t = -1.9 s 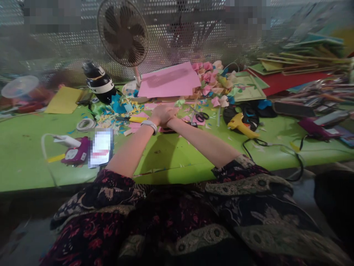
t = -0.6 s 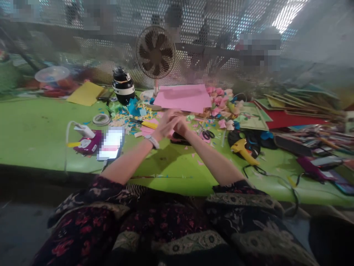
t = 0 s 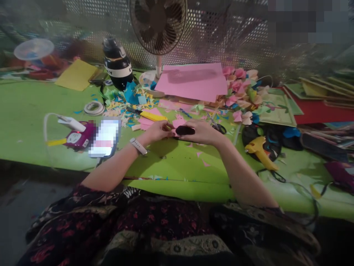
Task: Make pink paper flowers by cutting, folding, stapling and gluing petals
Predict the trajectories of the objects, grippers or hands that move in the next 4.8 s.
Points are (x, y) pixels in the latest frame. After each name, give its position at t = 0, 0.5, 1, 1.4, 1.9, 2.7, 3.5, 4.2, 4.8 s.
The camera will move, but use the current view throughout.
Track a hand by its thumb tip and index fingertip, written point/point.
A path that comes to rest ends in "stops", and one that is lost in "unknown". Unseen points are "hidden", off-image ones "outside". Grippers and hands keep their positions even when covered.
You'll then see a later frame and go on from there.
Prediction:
pink folded paper flower: (173, 132) (169, 129) (176, 124) (176, 123) (176, 123) (176, 125) stops
left hand: (176, 135)/(173, 130) (166, 130)/(166, 125) (169, 123)/(170, 118) (170, 121)/(169, 119) (169, 118)/(169, 116) (171, 118)/(170, 115) (177, 122)/(171, 127) (179, 127)/(174, 131) (179, 124)/(170, 132)
right hand: (179, 137)/(180, 133) (181, 135)/(181, 132) (182, 126)/(176, 119) (182, 124)/(177, 121) (184, 123)/(179, 118) (178, 130)/(174, 119) (178, 127)/(178, 113) (177, 131)/(174, 123) (178, 127)/(175, 121)

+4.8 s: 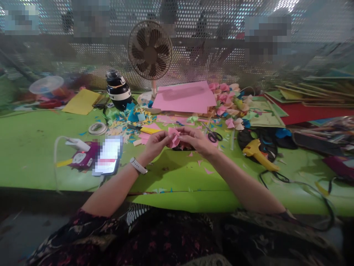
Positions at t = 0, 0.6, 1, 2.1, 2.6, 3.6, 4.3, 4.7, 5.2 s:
pink folded paper flower: (174, 138) (175, 133) stops
left hand: (177, 135)/(170, 143) (177, 138)/(172, 129) (171, 134)/(173, 127) (172, 134)/(174, 128) stops
right hand: (176, 138)/(173, 133) (179, 131)/(179, 125) (177, 137)/(176, 121) (178, 134)/(178, 122) (177, 135)/(178, 123) (177, 136)/(177, 124) stops

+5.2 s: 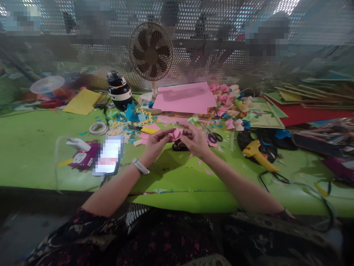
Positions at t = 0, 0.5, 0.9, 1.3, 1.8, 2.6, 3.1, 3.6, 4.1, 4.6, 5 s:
left hand: (172, 136)/(174, 130) (172, 135)/(173, 130) (173, 135)/(171, 130) (173, 135)/(173, 132) (171, 134)/(172, 132) (162, 126)/(168, 127) (171, 133)/(171, 136) (172, 132)/(171, 137) (170, 131)/(169, 134) (172, 132)/(171, 137) (172, 133)/(169, 138)
right hand: (179, 137)/(176, 126) (178, 138)/(177, 126) (179, 134)/(179, 127) (178, 135)/(174, 133) (178, 135)/(176, 135) (177, 135)/(177, 135) (177, 137)/(172, 135) (179, 136)/(171, 133) (176, 137)/(169, 134) (177, 136)/(172, 133) (178, 136)/(173, 135)

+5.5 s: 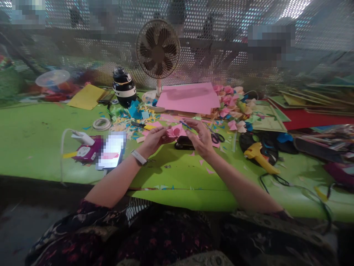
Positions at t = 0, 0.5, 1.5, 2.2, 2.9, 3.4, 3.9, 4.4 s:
left hand: (171, 128)/(171, 129) (173, 130)/(173, 131) (168, 127)/(172, 125) (172, 131)/(174, 128) (172, 135)/(178, 131) stops
right hand: (186, 130)/(184, 122) (185, 133)/(181, 126) (182, 131)/(180, 131) stops

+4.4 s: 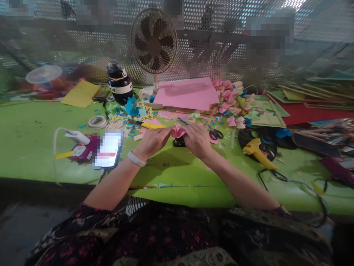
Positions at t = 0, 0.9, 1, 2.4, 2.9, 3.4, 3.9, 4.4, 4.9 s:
left hand: (170, 132)/(174, 129) (174, 137)/(172, 139) (174, 137)/(172, 139) (173, 137)/(178, 132) (175, 132)/(177, 130) (174, 130)/(174, 127) (174, 130)/(175, 125) (174, 131)/(176, 127) (175, 129)/(172, 132)
right hand: (183, 130)/(177, 130) (178, 137)/(178, 140) (178, 137)/(178, 141) (179, 135)/(173, 137) (180, 132)/(175, 132) (179, 131)/(176, 128) (180, 129)/(178, 126) (179, 130)/(181, 124) (181, 132)/(180, 131)

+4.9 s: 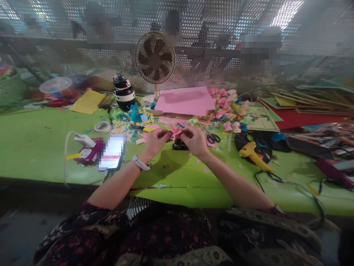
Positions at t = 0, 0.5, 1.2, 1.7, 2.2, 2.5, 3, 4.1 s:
pink folded paper flower: (176, 132) (175, 129) (171, 130) (162, 120) (151, 112) (156, 118) (159, 121) (165, 126)
left hand: (174, 132)/(171, 135) (171, 130)/(166, 129) (170, 133)/(169, 134) (158, 124)/(158, 125) (147, 115)/(147, 117) (152, 120)/(152, 122) (155, 123)/(155, 125) (162, 129)/(163, 129)
right hand: (180, 135)/(179, 135) (182, 132)/(181, 133) (191, 124)/(192, 127) (197, 131)/(199, 134) (192, 132)/(194, 135) (183, 132)/(190, 135) (178, 133)/(182, 133) (178, 131)/(182, 130)

